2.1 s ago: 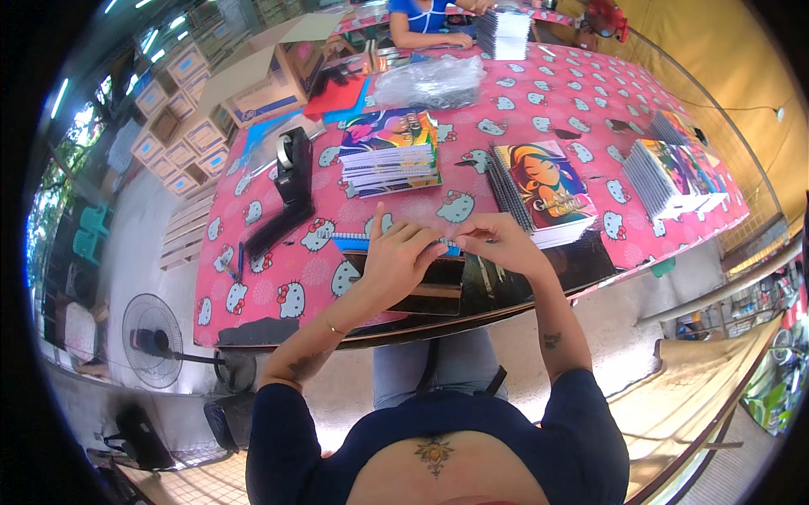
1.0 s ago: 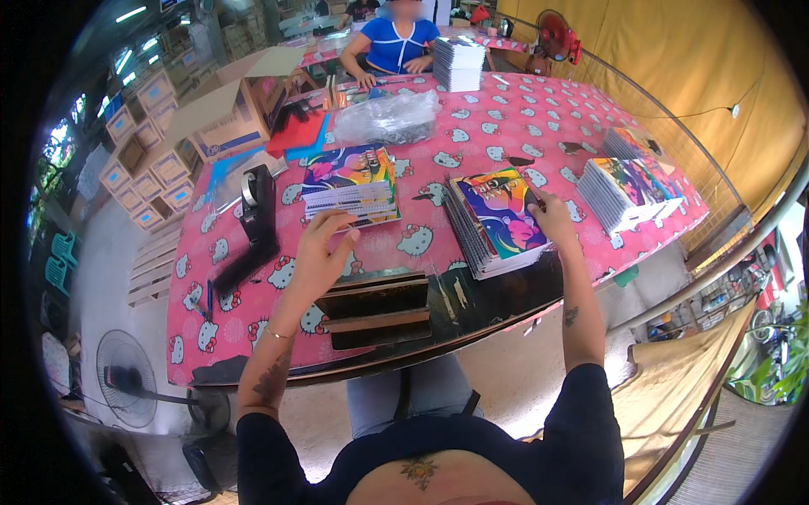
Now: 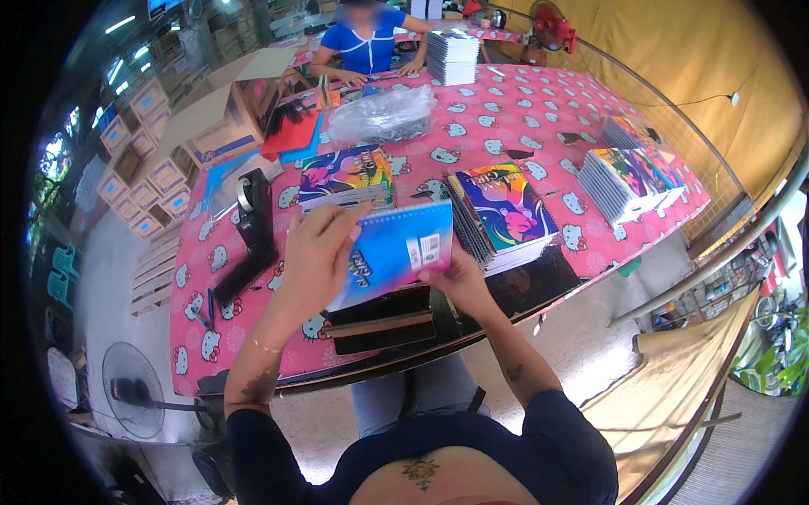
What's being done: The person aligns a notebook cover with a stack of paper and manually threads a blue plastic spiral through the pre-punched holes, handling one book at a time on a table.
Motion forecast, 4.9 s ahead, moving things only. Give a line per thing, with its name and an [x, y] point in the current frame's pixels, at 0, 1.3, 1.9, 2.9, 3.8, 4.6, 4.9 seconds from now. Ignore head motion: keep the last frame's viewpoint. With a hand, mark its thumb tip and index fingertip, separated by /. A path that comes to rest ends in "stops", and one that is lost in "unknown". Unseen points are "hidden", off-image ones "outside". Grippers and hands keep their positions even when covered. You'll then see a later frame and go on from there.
colorful notebook with blue back: [389, 252] [367, 278] [367, 278] [373, 277] stops
thin spiral coil: hidden hidden [279, 288] [290, 300] stops
left hand: [351, 231]/[363, 209] [274, 271]/[271, 262] [292, 284]/[288, 266] [302, 287]/[302, 288] [310, 289]/[305, 288] [310, 292]/[312, 300] [307, 290]/[307, 297]
right hand: [418, 278]/[418, 249] [667, 492]/outside [349, 296]/[353, 271] [329, 287]/[327, 278] stops

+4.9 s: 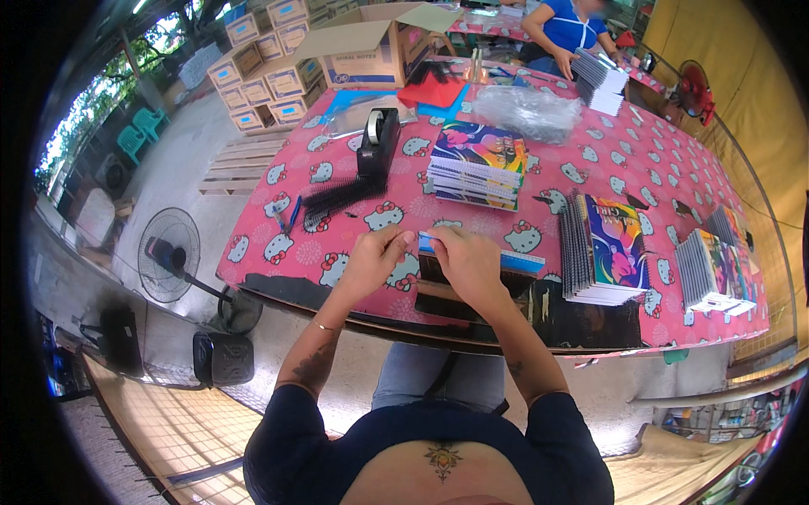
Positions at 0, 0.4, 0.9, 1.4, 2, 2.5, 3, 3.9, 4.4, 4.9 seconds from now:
thin spiral coil: [386, 237] [386, 238] [387, 239] [384, 240] [379, 237] [369, 242] [396, 236] [417, 240] [433, 246] [433, 252]
left hand: [411, 238]/[406, 244] [412, 236]/[410, 233] [412, 241]/[410, 236] [414, 250]/[411, 233] [413, 242]/[410, 231] [421, 249]/[424, 229] [436, 254]/[428, 219] [458, 264]/[438, 211] [470, 272]/[463, 218] [480, 279]/[482, 228]
right hand: [434, 241]/[435, 235] [434, 244]/[434, 235] [434, 243]/[434, 235] [430, 240]/[430, 232] [423, 241]/[428, 234] [458, 250]/[455, 237] [461, 246]/[456, 238] [473, 260]/[467, 243] [492, 266]/[490, 253] [492, 269]/[492, 243]

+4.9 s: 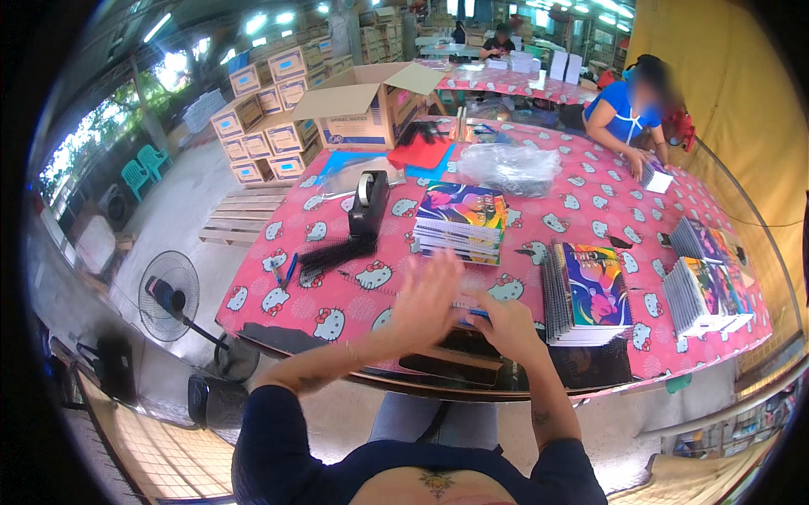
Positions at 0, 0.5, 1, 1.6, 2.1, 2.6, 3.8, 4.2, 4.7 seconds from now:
colorful notebook with blue back: [465, 317] [455, 313] [443, 313] [444, 308] [445, 310] [483, 298] [593, 284] stops
thin spiral coil: [417, 307] [436, 302] [435, 302] [445, 300] [446, 303] [482, 271] [555, 278] [563, 283] [563, 283]
left hand: [463, 331]/[461, 283] [471, 341]/[466, 302] [480, 332]/[474, 278] [484, 356]/[486, 308] [480, 315]/[479, 309] [451, 274]/[466, 261] [578, 287]/[549, 267] [418, 185]/[407, 186] [427, 217]/[434, 226]
right hand: [472, 321]/[471, 296] [482, 326]/[495, 299] [480, 327]/[476, 321] [479, 327]/[476, 323] [500, 322]/[499, 318] [546, 316]/[561, 295] [613, 285]/[616, 271] [541, 266]/[538, 245] [484, 227]/[480, 228]

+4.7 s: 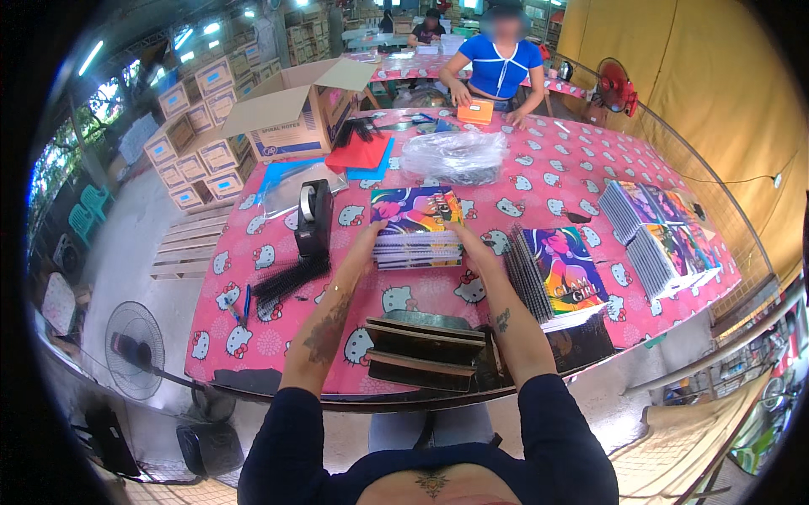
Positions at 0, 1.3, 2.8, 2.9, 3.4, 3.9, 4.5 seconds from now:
colorful notebook with blue back: [416, 211] [455, 314] [426, 336] [428, 333] [434, 326] stops
stack of unbound notebooks: [416, 232] [392, 250] stops
bundle of black spiral coils: [288, 280] [288, 280] [306, 303] stops
left hand: [382, 222]/[389, 230] [424, 312]/[440, 291] [337, 319]/[332, 296] [338, 318]/[334, 295] [347, 320]/[343, 295] [367, 328]/[366, 317] [369, 324]/[365, 310]
right hand: [443, 224]/[438, 224] [476, 333]/[483, 309] [418, 352]/[416, 326] [415, 353]/[412, 328] [389, 322]/[387, 310] stops

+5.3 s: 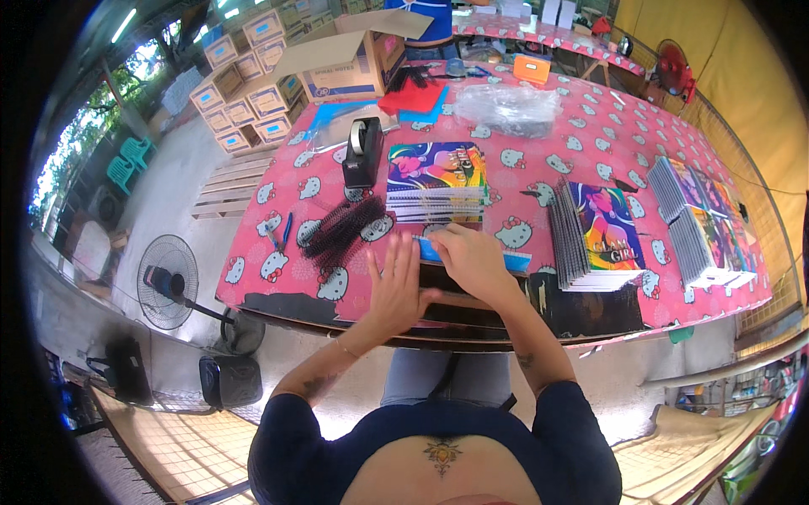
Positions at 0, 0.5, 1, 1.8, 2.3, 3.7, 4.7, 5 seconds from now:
colorful notebook with blue back: [473, 255] [457, 257] [458, 258] [454, 261] [448, 256] [459, 250] [609, 231] [607, 228]
thin spiral coil: [389, 240] [393, 246] [412, 247] [445, 252] [451, 248] [464, 243] [579, 230] [580, 226]
left hand: [440, 279]/[411, 230] [436, 286]/[423, 238] [450, 292]/[445, 244] [454, 290]/[459, 239] [469, 304]/[475, 259] [473, 255]/[479, 237] [537, 159]/[538, 143] [427, 197]/[435, 182]
right hand: [437, 248]/[433, 242] [462, 259]/[455, 245] [460, 260]/[455, 236] [482, 266]/[498, 234] [483, 272]/[480, 271] [505, 253]/[516, 246] [573, 251]/[596, 229] [572, 247]/[596, 222]

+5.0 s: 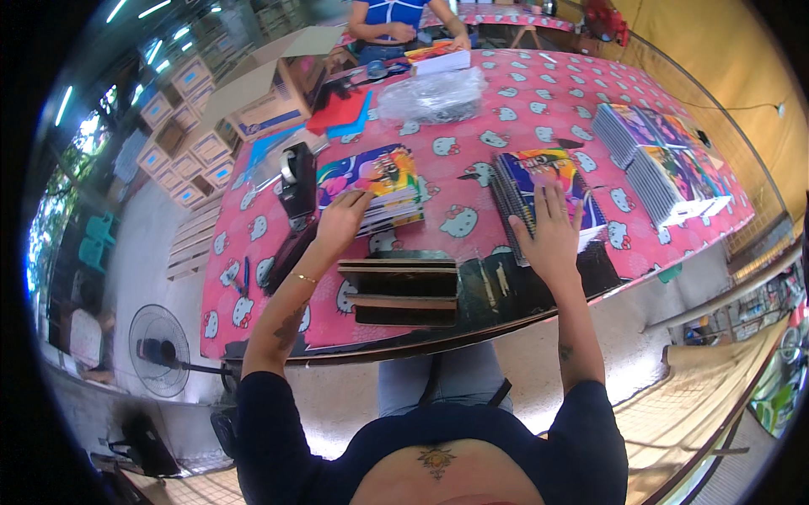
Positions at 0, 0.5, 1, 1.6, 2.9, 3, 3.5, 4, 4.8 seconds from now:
colorful notebook with blue back: [367, 177] [425, 234] [433, 233] [415, 256] stops
thin spiral coil: hidden hidden hidden [328, 264] [330, 284] [330, 284] [331, 299] [325, 277] [331, 294]
left hand: [361, 209]/[366, 192] [409, 219]/[422, 201] [414, 231]/[428, 211] [339, 266]/[335, 252] [341, 267]/[339, 257] [341, 267]/[340, 259] [340, 261]/[337, 263] [343, 259]/[340, 253] [351, 263]/[347, 248]
right hand: [516, 220]/[536, 188] [457, 260]/[460, 242] [455, 262]/[459, 246] [442, 265]/[451, 235] [362, 256]/[362, 252] stops

